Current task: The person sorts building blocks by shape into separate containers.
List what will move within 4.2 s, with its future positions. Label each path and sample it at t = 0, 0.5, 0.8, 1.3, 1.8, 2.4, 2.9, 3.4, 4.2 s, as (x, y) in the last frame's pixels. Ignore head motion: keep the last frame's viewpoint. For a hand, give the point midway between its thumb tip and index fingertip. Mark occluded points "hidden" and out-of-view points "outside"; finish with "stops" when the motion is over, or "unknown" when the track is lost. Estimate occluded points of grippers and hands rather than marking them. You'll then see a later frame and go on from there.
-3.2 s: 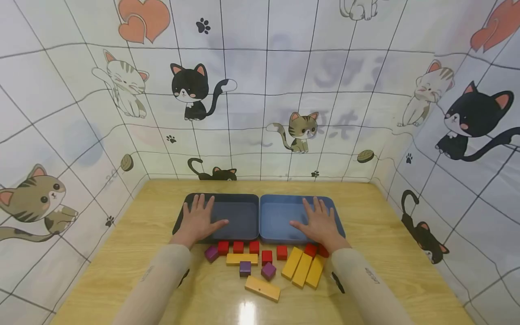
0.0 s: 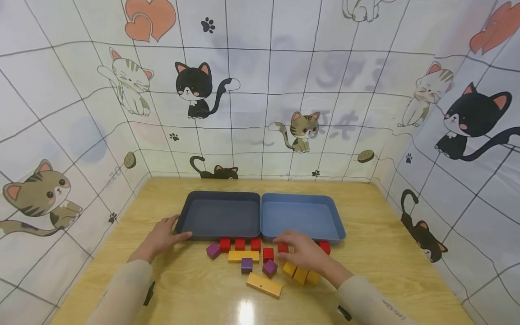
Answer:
dark gray tray: (219, 215) (219, 215) (219, 215) (219, 215) (219, 215) (228, 216) (240, 217) stops
light blue tray: (302, 217) (302, 217) (302, 217) (302, 217) (302, 217) (310, 217) (323, 218) stops
magenta-purple cube: (270, 268) (270, 268) (269, 269) (270, 273) (269, 271) (271, 244) (268, 221) (258, 211) (249, 211)
right hand: (277, 250) (275, 267) (274, 271) (273, 273) (273, 274) (275, 247) (272, 222) (262, 211) (253, 211)

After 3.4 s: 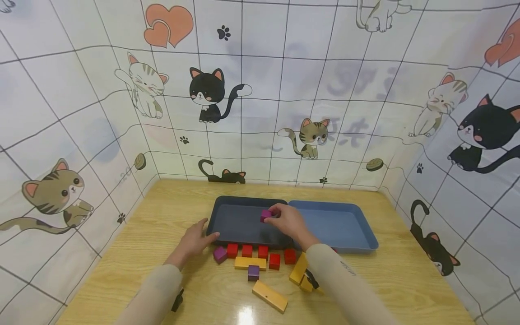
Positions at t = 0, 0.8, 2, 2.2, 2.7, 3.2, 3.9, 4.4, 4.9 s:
magenta-purple cube: (266, 216) (257, 215) (249, 214) (246, 221) stops
right hand: (270, 217) (261, 216) (252, 215) (251, 214) (259, 216) (269, 229) (278, 248) (281, 259) (279, 263)

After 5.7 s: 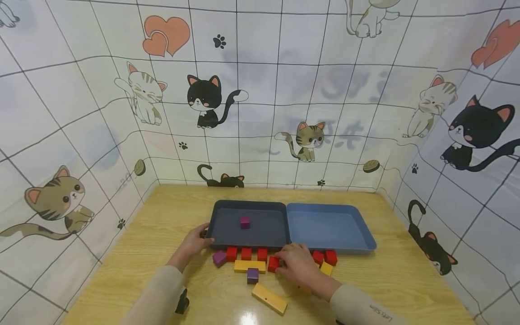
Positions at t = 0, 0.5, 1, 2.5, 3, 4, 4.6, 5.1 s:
red cube: (274, 265) (271, 256) (271, 237) (259, 216) (252, 219) stops
right hand: (278, 265) (276, 257) (275, 237) (263, 215) (261, 215) (269, 220) (270, 228) (266, 240)

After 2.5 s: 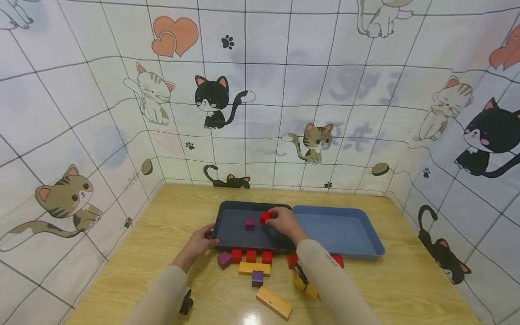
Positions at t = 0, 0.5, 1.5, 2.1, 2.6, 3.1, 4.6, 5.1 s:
right hand: (269, 217) (267, 217) (275, 222) (275, 231) (271, 243) (269, 260) (263, 280) (263, 275)

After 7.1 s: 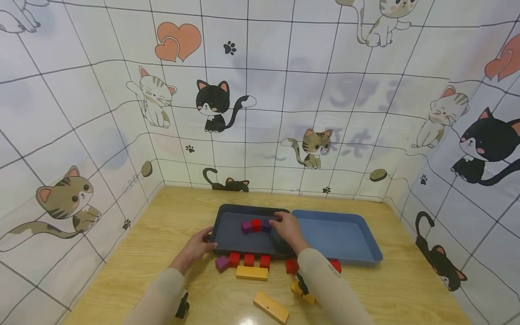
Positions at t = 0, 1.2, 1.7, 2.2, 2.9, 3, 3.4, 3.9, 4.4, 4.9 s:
red cube: (336, 265) (336, 265) (336, 265) (336, 265) (335, 266) (335, 268) (334, 268) (335, 267) (334, 264) (324, 252)
right hand: (275, 217) (294, 229) (323, 243) (352, 272) (342, 269) (341, 270) (339, 270) (339, 269) (338, 263) (328, 253)

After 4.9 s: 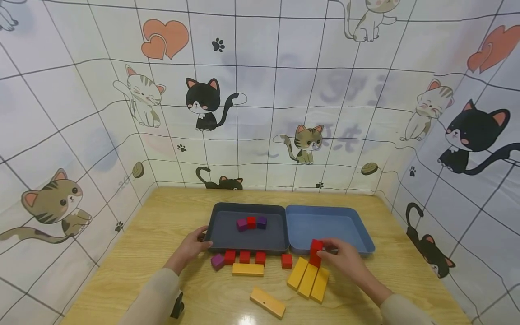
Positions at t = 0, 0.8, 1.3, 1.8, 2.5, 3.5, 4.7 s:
red cube: (317, 246) (300, 228) (279, 223) (256, 224) (233, 240) stops
right hand: (321, 247) (305, 229) (283, 223) (260, 225) (239, 230) (264, 239) (326, 252)

